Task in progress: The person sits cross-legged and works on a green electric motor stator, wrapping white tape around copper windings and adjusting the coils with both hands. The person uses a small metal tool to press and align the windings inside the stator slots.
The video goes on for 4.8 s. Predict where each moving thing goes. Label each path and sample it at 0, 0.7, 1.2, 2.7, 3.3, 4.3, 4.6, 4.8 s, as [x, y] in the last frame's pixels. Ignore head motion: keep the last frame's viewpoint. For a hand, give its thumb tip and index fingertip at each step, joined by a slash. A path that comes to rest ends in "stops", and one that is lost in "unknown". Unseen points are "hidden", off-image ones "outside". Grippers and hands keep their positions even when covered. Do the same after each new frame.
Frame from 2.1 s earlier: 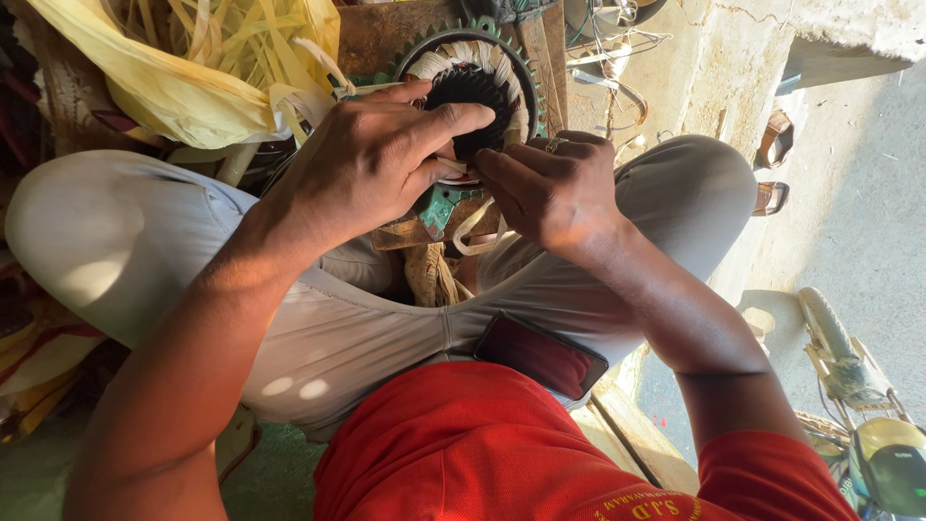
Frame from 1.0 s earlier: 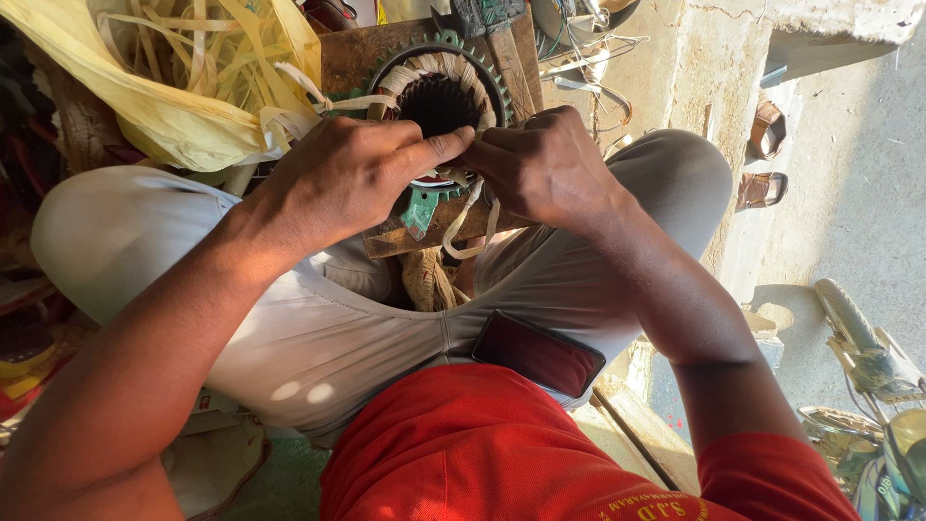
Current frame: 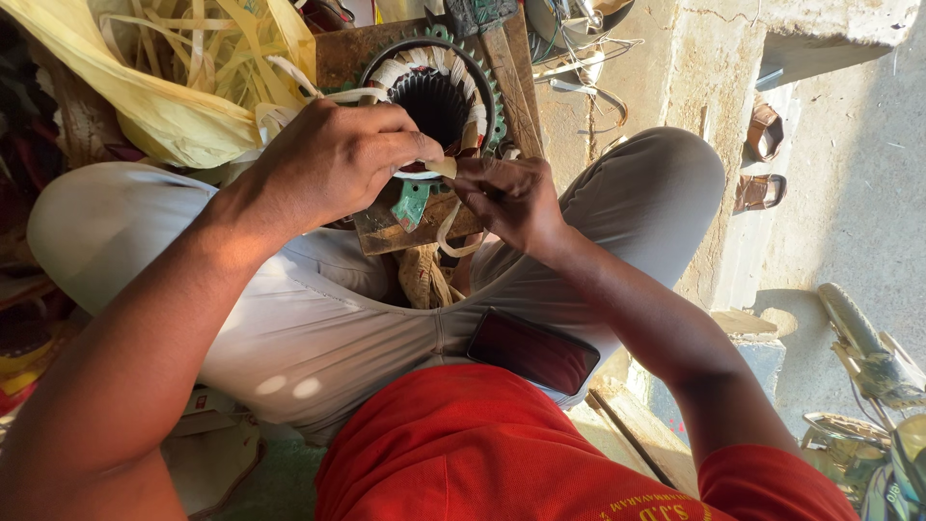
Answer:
white cotton binding tape: [447, 239] [447, 239] [447, 239] [447, 239] [447, 239] [475, 222] [477, 212] [484, 199]
left hand: [407, 151]/[437, 150] [411, 150]/[427, 137] [394, 117]/[383, 142] [413, 151]/[410, 164] [422, 173]/[432, 167] [436, 174]/[439, 179] [429, 174]/[438, 169] [431, 172]/[437, 167]
right hand: [456, 190]/[449, 166] [449, 158]/[446, 142] [453, 136]/[456, 138] [459, 141]/[448, 144] [454, 204]/[440, 179] [509, 107]/[490, 81] [477, 91]/[471, 87] [466, 96]/[462, 88]

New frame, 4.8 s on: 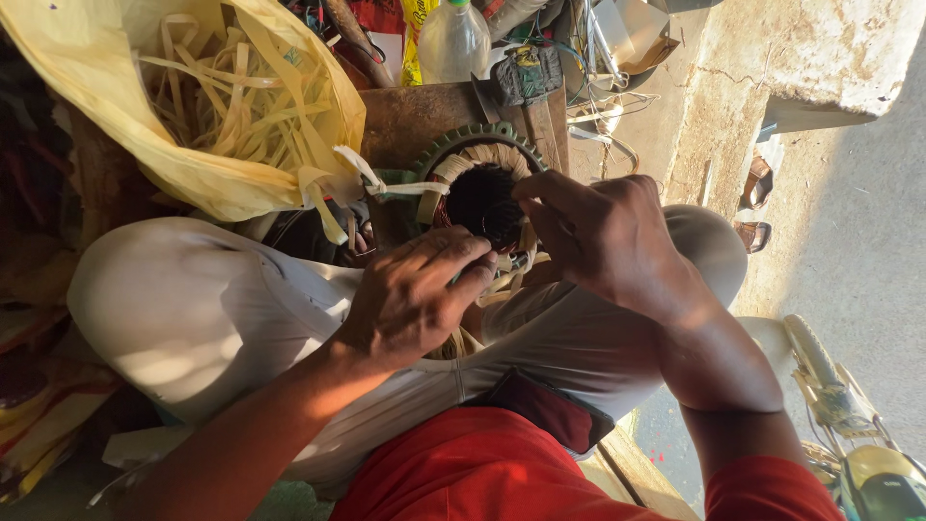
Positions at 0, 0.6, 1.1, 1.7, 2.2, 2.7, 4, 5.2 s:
white cotton binding tape: [514, 268] [529, 268] [533, 290] [508, 283] [505, 295] [513, 301] [527, 295] [542, 289]
left hand: [482, 265]/[488, 259] [486, 301]/[486, 291] [482, 313]/[482, 299] [485, 301]/[488, 292] [488, 278]/[496, 272] [493, 286]/[499, 278] [510, 276]/[514, 266] [506, 319]/[514, 289]
right hand: [529, 205]/[526, 197] [527, 240]/[515, 223] [535, 266]/[522, 235] [530, 252]/[510, 248] [503, 222]/[514, 230] [513, 201]/[515, 211] [507, 236]/[498, 218] outside

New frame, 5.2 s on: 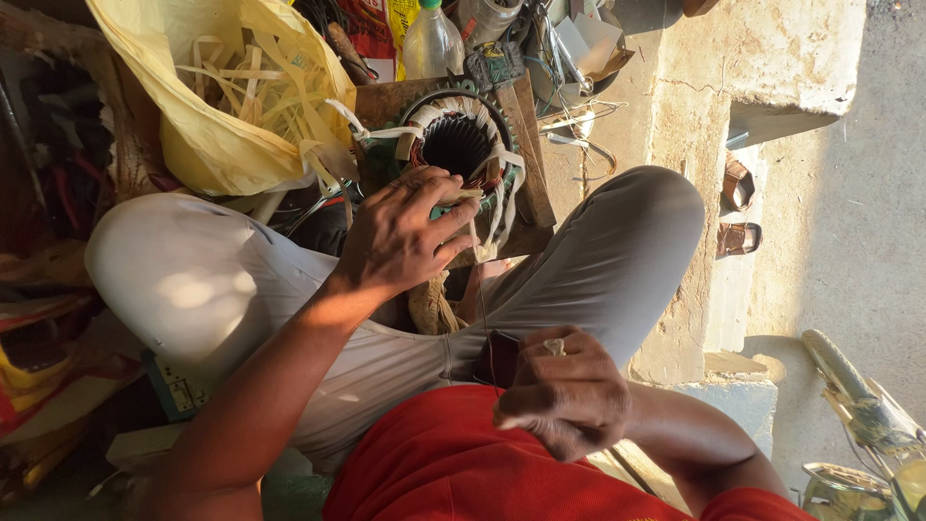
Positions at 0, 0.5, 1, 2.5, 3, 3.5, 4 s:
white cotton binding tape: [499, 210] [495, 231] [485, 303] [480, 171] [459, 154] [468, 258] [527, 298]
left hand: [469, 238]/[471, 206] [484, 245]/[487, 232] [510, 512]/[517, 514] [483, 195]/[452, 158] [493, 192]/[489, 177] [492, 193]/[481, 190] [488, 216]/[487, 193]
right hand: [518, 409]/[507, 415] [510, 213]/[524, 171] [510, 184]/[482, 120] [497, 172]/[491, 131] [470, 155]/[467, 126] [433, 291]/[441, 246] [583, 371]/[618, 383]

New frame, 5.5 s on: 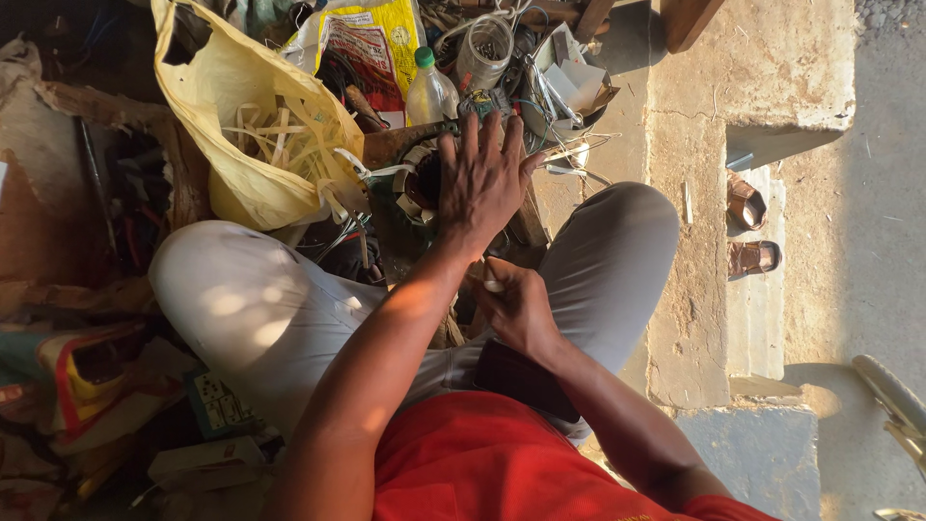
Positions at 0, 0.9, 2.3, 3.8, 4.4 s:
white cotton binding tape: [491, 281] [524, 253] [462, 236] [434, 216] [433, 212]
wooden-handled mallet: [488, 107] [488, 107] [502, 169] [531, 186] [501, 209]
left hand: [540, 155]/[512, 117] [483, 270]/[478, 260] [471, 256]/[443, 263] [442, 226]/[435, 247] [429, 218]/[432, 249]
right hand: [474, 285]/[490, 290] [551, 138]/[574, 123] [533, 222]/[531, 190] [537, 241]/[574, 203] [503, 255]/[519, 236]

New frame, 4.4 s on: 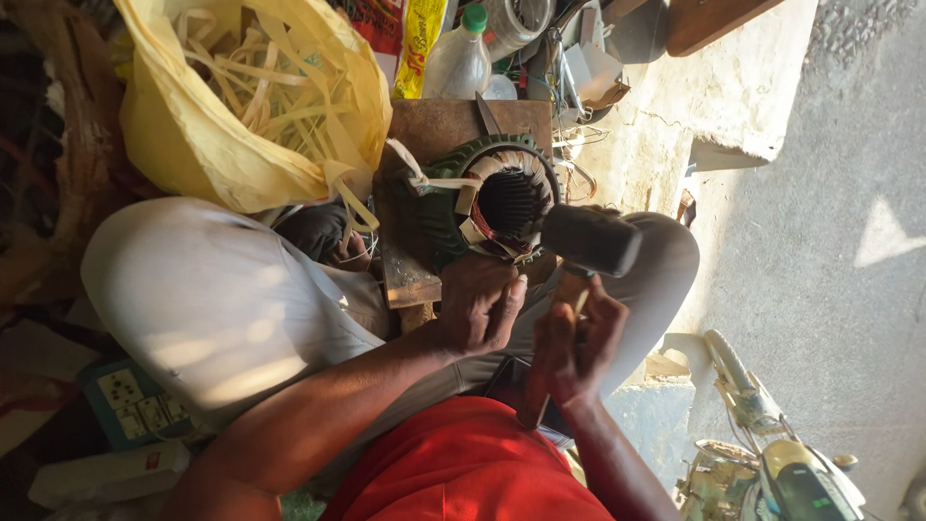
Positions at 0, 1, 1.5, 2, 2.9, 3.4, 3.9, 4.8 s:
white cotton binding tape: [517, 268] [515, 264] [523, 271] [535, 292] [533, 240] [538, 247] [540, 242] [535, 237]
wooden-handled mallet: [582, 268] [573, 117] [498, 126] stops
left hand: [520, 280]/[505, 306] [526, 278]/[506, 300] [534, 290]/[513, 308] [558, 355]/[554, 322] [525, 243]/[515, 241] [524, 245]/[526, 250] [536, 247]/[531, 230] [538, 245]/[526, 237]
right hand: [565, 308]/[589, 295] [581, 137]/[574, 113] [562, 189]/[551, 181] [526, 213]/[523, 209] [545, 233]/[536, 223] [543, 232]/[529, 219] [546, 247]/[538, 233] [543, 232]/[531, 223]

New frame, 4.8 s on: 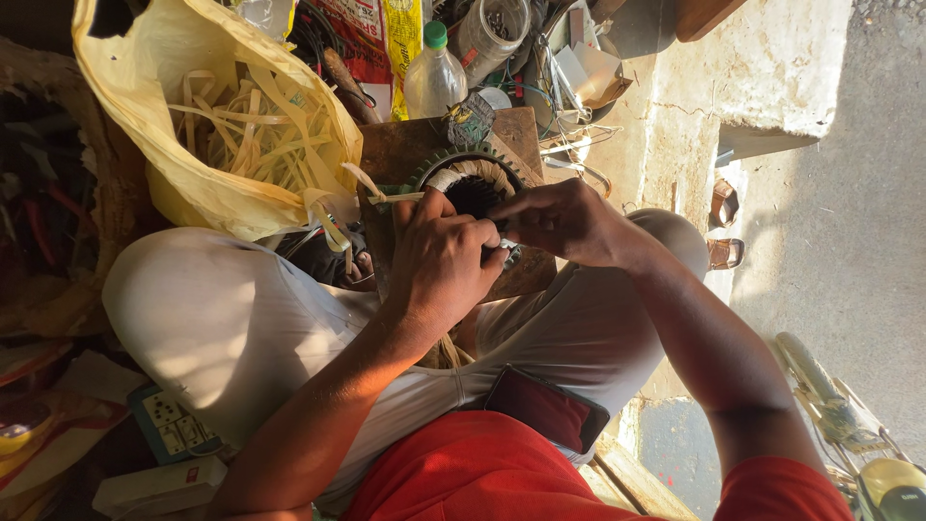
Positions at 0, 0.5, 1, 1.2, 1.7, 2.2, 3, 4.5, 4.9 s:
white cotton binding tape: [503, 245] [468, 296] [502, 315] [501, 317] [511, 331] [520, 309] [498, 301] [476, 272] [490, 286]
left hand: [504, 252]/[490, 245] [508, 363]/[463, 304] [520, 359]/[504, 360] [519, 362]/[500, 363] [510, 381]/[500, 374] [468, 297]/[471, 278] [452, 273]/[478, 272] [444, 275]/[460, 270] [462, 286]/[458, 272]
right hand: [514, 240]/[501, 231] [512, 248]/[492, 240] [521, 259]/[497, 250] [528, 280]/[510, 241] [515, 361]/[514, 341] [532, 339]/[532, 338] [516, 336]/[508, 351] [494, 281]/[503, 287] [487, 281]/[502, 290]

